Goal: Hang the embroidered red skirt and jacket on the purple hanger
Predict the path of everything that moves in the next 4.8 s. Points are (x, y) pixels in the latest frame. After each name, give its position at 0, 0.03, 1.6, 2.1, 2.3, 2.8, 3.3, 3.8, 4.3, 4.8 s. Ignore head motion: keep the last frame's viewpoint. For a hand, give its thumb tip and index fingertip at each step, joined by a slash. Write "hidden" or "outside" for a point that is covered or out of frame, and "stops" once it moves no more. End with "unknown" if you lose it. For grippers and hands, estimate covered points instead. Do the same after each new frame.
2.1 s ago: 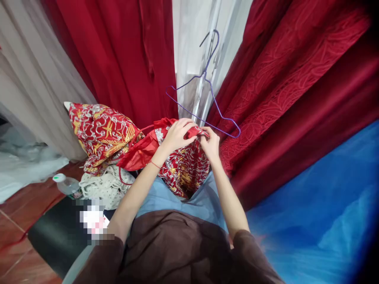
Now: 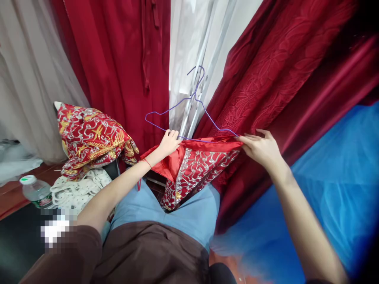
embroidered red skirt: (191, 167) (190, 167) (178, 162) (174, 162) (175, 161) (173, 161) (174, 160) (180, 161) stops
purple wire hanger: (192, 112) (192, 112) (188, 105) (183, 103) (185, 104) (185, 104) (186, 103) (191, 104) stops
left hand: (178, 143)/(179, 142) (178, 143)/(179, 142) (143, 118)/(145, 120) (135, 112)/(133, 114) (136, 106)/(134, 111) (139, 105)/(136, 110) (142, 103)/(140, 106) (154, 105)/(152, 110) (140, 108)/(133, 112) (145, 107)/(139, 111)
right hand: (241, 143)/(235, 141) (241, 141)/(235, 140) (204, 128)/(207, 125) (200, 130)/(202, 128) (203, 130)/(205, 127) (202, 130)/(207, 125) (203, 125)/(206, 125) (211, 123)/(215, 123) (218, 120)/(218, 126) (214, 129)/(215, 136)

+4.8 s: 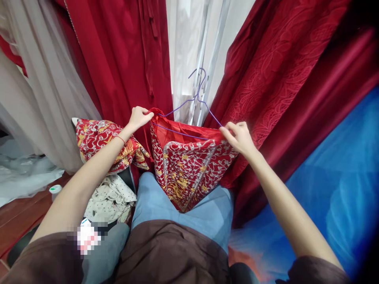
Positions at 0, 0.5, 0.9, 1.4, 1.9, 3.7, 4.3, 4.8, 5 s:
left hand: (152, 115)/(146, 119) (152, 115)/(153, 110) (160, 118)/(155, 117) (157, 120)/(156, 122) (157, 120)/(156, 122) (156, 120)/(156, 123) (155, 115)/(154, 119) (153, 106)/(153, 111) (152, 105)/(151, 107)
right hand: (220, 128)/(222, 135) (198, 125)/(200, 126) (186, 117)/(185, 119) (187, 150)/(189, 149) (188, 151)/(192, 144) (198, 151)/(198, 150) (228, 126)/(232, 121) (242, 110)/(239, 117) (239, 105)/(236, 114)

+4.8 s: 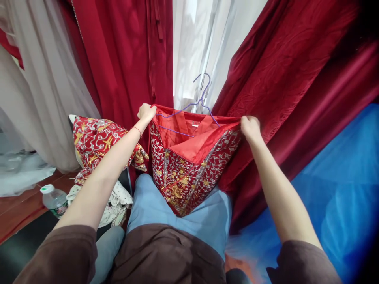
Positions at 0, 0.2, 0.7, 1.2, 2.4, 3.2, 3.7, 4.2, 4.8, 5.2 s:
left hand: (154, 107)/(154, 112) (154, 106)/(153, 107) (156, 114)/(157, 113) (165, 116)/(160, 116) (168, 119)/(164, 121) (179, 123)/(171, 124) (182, 126)/(176, 127) stops
right hand: (243, 116)/(239, 123) (241, 111)/(236, 120) (227, 120)/(228, 119) (188, 136)/(191, 126) (169, 97)/(171, 93) (188, 118)/(185, 121) (169, 165)/(170, 167) (172, 161)/(172, 165) (175, 163)/(174, 168) (175, 165)/(175, 167)

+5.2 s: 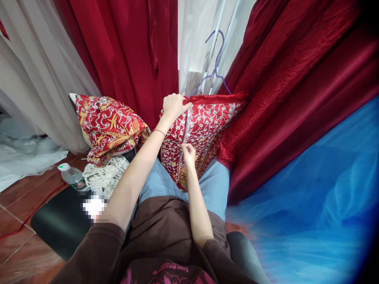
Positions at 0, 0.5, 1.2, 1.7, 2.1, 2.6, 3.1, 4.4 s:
embroidered red skirt: (198, 136) (198, 135) (204, 132) (202, 126) (202, 121) (202, 124) (198, 120) (202, 108)
left hand: (190, 103)/(182, 103) (191, 103)/(182, 104) (192, 102)/(184, 106) (191, 100)/(183, 106) (190, 99)/(183, 98) (180, 139)/(180, 139) (180, 137)/(182, 141) (176, 103)/(176, 92)
right hand: (182, 144)/(182, 146) (184, 142)/(183, 144) (190, 139)/(189, 141) (187, 136)/(186, 139) (183, 133)/(183, 136) (183, 131)/(181, 135) (184, 111)/(180, 114) (182, 103)/(182, 105)

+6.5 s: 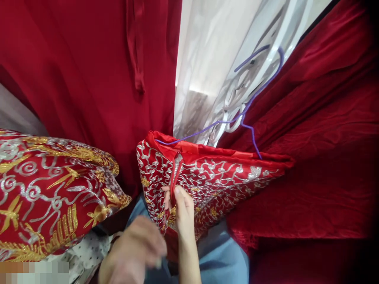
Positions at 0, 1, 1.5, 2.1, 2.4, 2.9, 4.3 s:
embroidered red skirt: (204, 181) (204, 181) (206, 188) (208, 188) (208, 186) (206, 181) (209, 182)
right hand: (177, 187)/(162, 191) (173, 207)/(178, 218) (182, 180)/(174, 190) (179, 192)/(172, 192) (189, 192)/(184, 197) (182, 193)/(177, 177) (189, 170)/(186, 162)

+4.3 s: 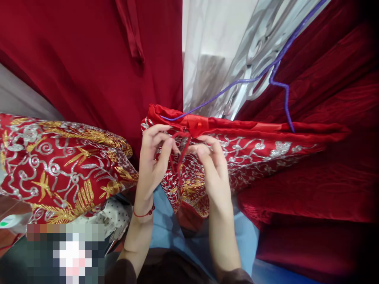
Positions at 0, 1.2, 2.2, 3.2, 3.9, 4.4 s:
embroidered red skirt: (220, 159) (218, 162) (213, 158) (219, 160) (218, 160) (214, 159)
left hand: (172, 141)/(171, 131) (169, 142)/(183, 149) (190, 154)/(188, 152) (149, 119)/(148, 120) (177, 135)/(169, 127) (165, 142)/(162, 130)
right hand: (197, 147)/(195, 139) (210, 156)/(195, 149) (188, 146)/(180, 141) (226, 129)/(221, 124) (190, 135)/(186, 124) (194, 132)/(190, 116)

